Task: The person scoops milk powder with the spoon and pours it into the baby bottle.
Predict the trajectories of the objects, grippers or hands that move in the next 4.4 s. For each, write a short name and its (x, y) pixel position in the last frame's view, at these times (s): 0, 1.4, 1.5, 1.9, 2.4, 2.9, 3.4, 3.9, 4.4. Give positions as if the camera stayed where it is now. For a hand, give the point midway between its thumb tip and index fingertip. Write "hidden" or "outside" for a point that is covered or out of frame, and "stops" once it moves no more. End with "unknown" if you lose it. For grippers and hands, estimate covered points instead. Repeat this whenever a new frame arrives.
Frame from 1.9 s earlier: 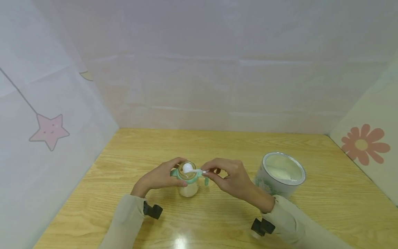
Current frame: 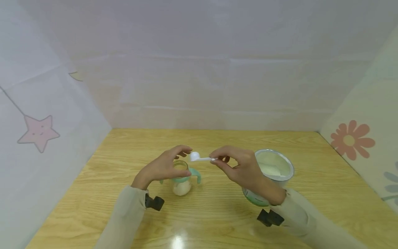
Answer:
white plastic measuring spoon: (201, 158) (230, 151) (232, 151) (238, 150) (247, 148) (260, 149) (270, 153) (276, 159) (275, 160)
left hand: (196, 162) (217, 157) (219, 158) (228, 162) (241, 173) (248, 175) (256, 175) (263, 176) (266, 175)
right hand: (215, 160) (248, 155) (251, 155) (258, 154) (270, 154) (284, 155) (296, 158) (300, 158) (294, 157)

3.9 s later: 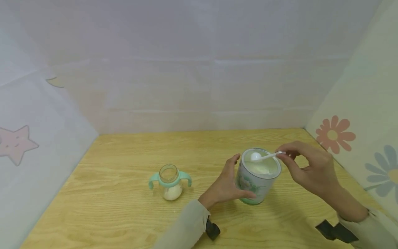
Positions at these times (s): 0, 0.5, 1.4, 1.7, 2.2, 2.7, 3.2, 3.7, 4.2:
white plastic measuring spoon: (263, 158) (263, 159) (259, 161) (257, 160) (257, 163) (256, 165) (256, 165) (257, 167) (259, 169)
right hand: (285, 155) (280, 155) (273, 157) (272, 159) (271, 164) (269, 166) (267, 165) (266, 167) (264, 170)

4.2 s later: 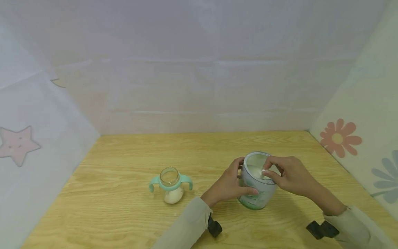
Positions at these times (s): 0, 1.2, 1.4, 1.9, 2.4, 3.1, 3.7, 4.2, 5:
white plastic measuring spoon: (262, 174) (268, 173) (268, 172) (270, 171) (271, 171) (271, 168) (271, 168) (271, 167) (272, 161)
right hand: (267, 175) (271, 167) (272, 163) (275, 160) (278, 159) (281, 150) (280, 150) (280, 150) (281, 140)

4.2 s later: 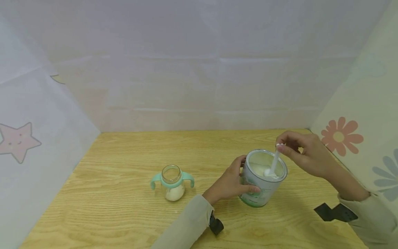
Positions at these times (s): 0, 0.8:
right hand: (282, 148) (284, 138)

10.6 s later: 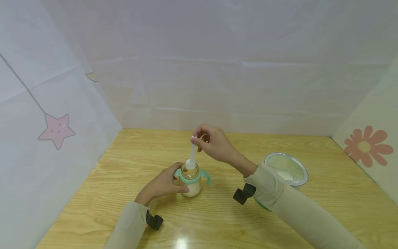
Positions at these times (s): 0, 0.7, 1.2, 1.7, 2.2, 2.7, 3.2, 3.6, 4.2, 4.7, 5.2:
white plastic measuring spoon: (192, 158) (190, 160) (189, 161) (190, 162) (192, 163) (192, 164) (192, 165) (193, 166) (194, 167) stops
right hand: (195, 141) (195, 147) (194, 150) (195, 153) (196, 155) (198, 159) (198, 163) (199, 164) (201, 169) (203, 173) (204, 176)

